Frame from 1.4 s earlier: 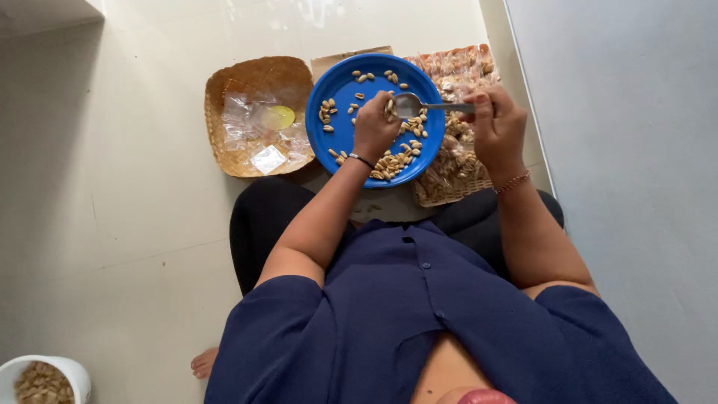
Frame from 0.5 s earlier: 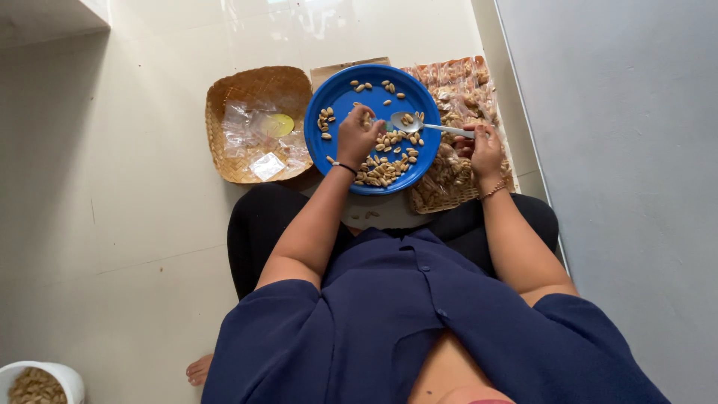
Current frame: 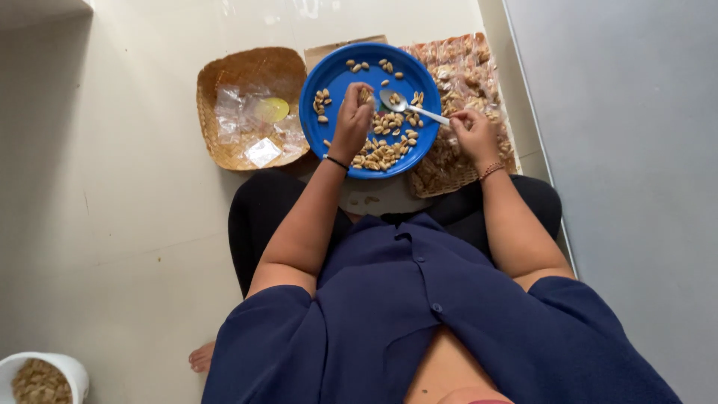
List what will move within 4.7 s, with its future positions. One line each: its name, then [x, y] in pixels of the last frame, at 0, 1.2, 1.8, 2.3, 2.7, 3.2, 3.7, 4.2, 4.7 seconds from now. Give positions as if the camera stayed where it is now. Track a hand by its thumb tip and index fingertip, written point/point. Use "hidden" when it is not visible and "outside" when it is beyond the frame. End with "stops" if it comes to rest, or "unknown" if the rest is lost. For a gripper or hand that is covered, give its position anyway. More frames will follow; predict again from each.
small clear plastic bag: [366, 99] [393, 128] [393, 127] [397, 122] [398, 120] [437, 95] hidden hidden hidden
left hand: [370, 111]/[374, 94] [389, 124]/[389, 114] [390, 114]/[386, 117] [407, 125]/[397, 116] [403, 132]/[398, 116] [387, 115]/[387, 104] [280, 83]/[278, 80] [282, 137]/[274, 129] [294, 130]/[294, 130]
right hand: [449, 119]/[451, 114] [396, 122]/[398, 122] [404, 117]/[401, 120] [403, 119]/[403, 109] [408, 115]/[410, 111] [448, 87]/[449, 91] [462, 85]/[467, 84] [500, 73]/[500, 74] [500, 79]/[497, 80]

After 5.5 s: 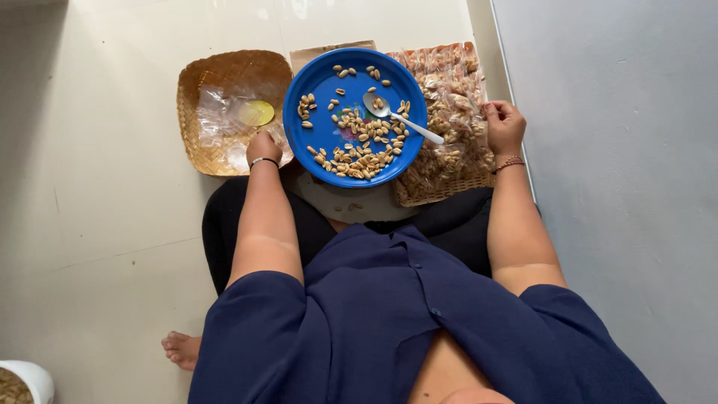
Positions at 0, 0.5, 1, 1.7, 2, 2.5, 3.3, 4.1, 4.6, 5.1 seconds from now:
small clear plastic bag: hidden [257, 107] [372, 104] [387, 136] [387, 138] [383, 150] [376, 152] [376, 150] [352, 121] [338, 80]
left hand: [277, 143]/[273, 143] [246, 96]/[246, 88] [377, 95]/[362, 68] [388, 133]/[385, 132] [382, 144]/[386, 142] [380, 147]/[380, 149] [385, 156]/[391, 143] [385, 153]/[385, 136] [373, 115]/[357, 113] [365, 68]/[349, 68]
right hand: [490, 103]/[487, 104] [493, 95]/[486, 87] [383, 95]/[384, 100] [389, 135]/[394, 135] [386, 146]/[386, 143] [394, 143]/[387, 143] [383, 148]/[382, 150] [380, 149]/[375, 146] [419, 121]/[423, 114] [422, 142]/[422, 136]

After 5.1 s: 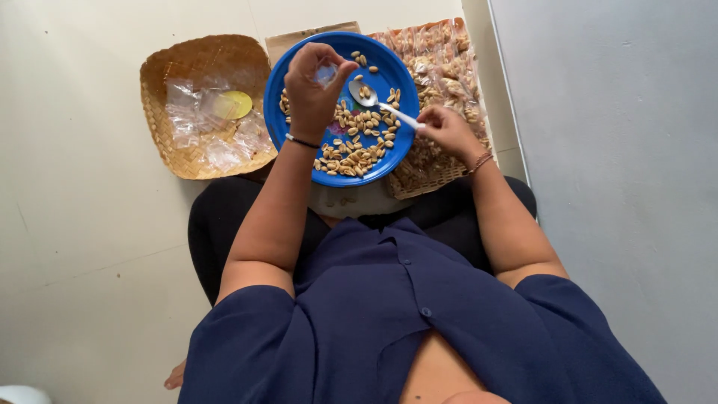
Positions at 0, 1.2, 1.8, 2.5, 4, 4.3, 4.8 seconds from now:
metal spoon: [389, 110] [407, 132] [425, 98] [399, 92] [431, 85] [429, 96] [414, 111]
small clear plastic bag: [326, 76] [325, 126] [334, 108] [364, 103] [338, 109] [332, 108] [342, 119]
left hand: [358, 64]/[339, 63] [340, 117]/[333, 122] [354, 96]/[339, 101] [373, 100]/[364, 94] [353, 101]/[344, 100] [350, 103]/[338, 100] [359, 113]/[349, 108]
right hand: [417, 132]/[417, 124] [437, 106]/[425, 117] [486, 79]/[469, 82] [434, 59]/[421, 63] [459, 87]/[448, 83] [459, 98]/[448, 93] [448, 107]/[437, 103]

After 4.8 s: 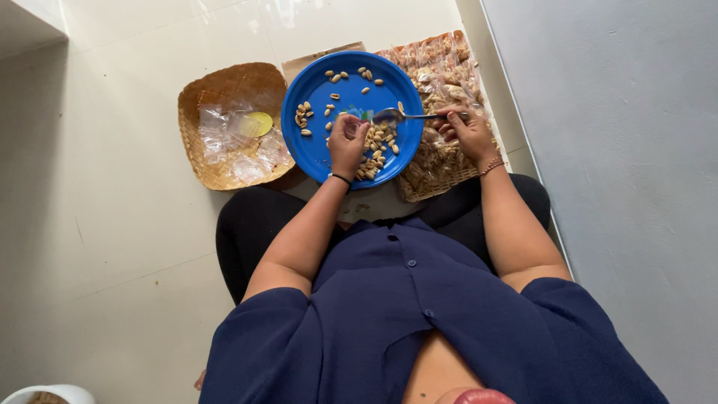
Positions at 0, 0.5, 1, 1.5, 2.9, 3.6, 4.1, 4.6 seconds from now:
metal spoon: [417, 117] [413, 133] [412, 133] [412, 133] [433, 109] [389, 106] [382, 116] [427, 109]
small clear plastic bag: [352, 130] [358, 135] [357, 135] [356, 134] [350, 122] [367, 117] [364, 120] [347, 125]
left hand: [368, 124]/[359, 120] [373, 127]/[367, 124] [373, 127]/[366, 124] [372, 127]/[366, 124] [366, 118]/[353, 114] [371, 117]/[368, 109] [373, 118]/[367, 111] [360, 119]/[352, 118]
right hand: [450, 111]/[440, 109] [442, 118]/[431, 119] [441, 118]/[429, 119] [440, 119]/[428, 119] [473, 88]/[457, 97] [400, 87]/[396, 94] [391, 107]/[388, 106] [447, 90]/[439, 93]

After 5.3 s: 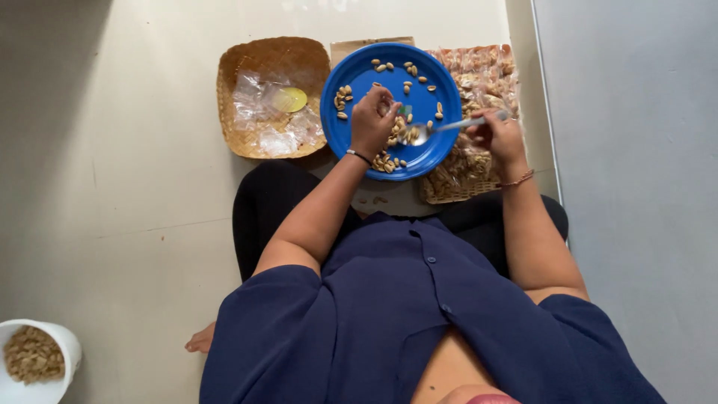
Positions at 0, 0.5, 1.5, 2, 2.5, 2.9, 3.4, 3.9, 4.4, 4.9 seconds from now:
metal spoon: [451, 127] [485, 71] [495, 93] [490, 95] [454, 130] [447, 158] stops
small clear plastic bag: [385, 108] [409, 93] [409, 98] [413, 102] [403, 105] [420, 110] [418, 111] [415, 123] [418, 128] [420, 134]
left hand: [401, 104]/[391, 99] [425, 94]/[414, 87] [421, 97]/[415, 91] [422, 103]/[421, 98] [417, 94]/[421, 84] [432, 97]/[439, 85] [435, 116]/[433, 87] [423, 131]/[426, 115] [422, 137]/[425, 122] [427, 144]/[429, 120]
right hand: [485, 110]/[474, 113] [528, 45]/[511, 56] [533, 77]/[517, 82] [522, 78]/[504, 84] [465, 130]/[461, 122] [454, 151]/[451, 143] [416, 121]/[420, 123] [424, 127]/[422, 122] [432, 131]/[432, 128] [421, 136]/[426, 133]

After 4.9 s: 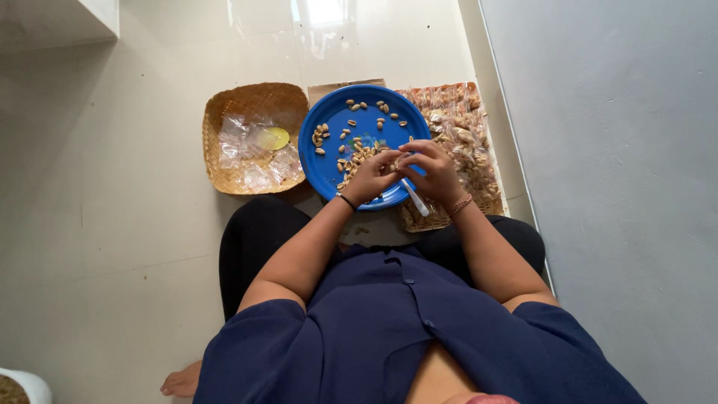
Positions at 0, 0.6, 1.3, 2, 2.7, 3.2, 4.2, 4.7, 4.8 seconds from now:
left hand: [404, 174]/[405, 152] [399, 178]/[403, 168] [403, 177]/[398, 164] [409, 180]/[407, 158] [397, 169]/[400, 158] [401, 177]/[405, 157] [397, 173]/[396, 158] [401, 188]/[404, 164] [406, 187]/[405, 161]

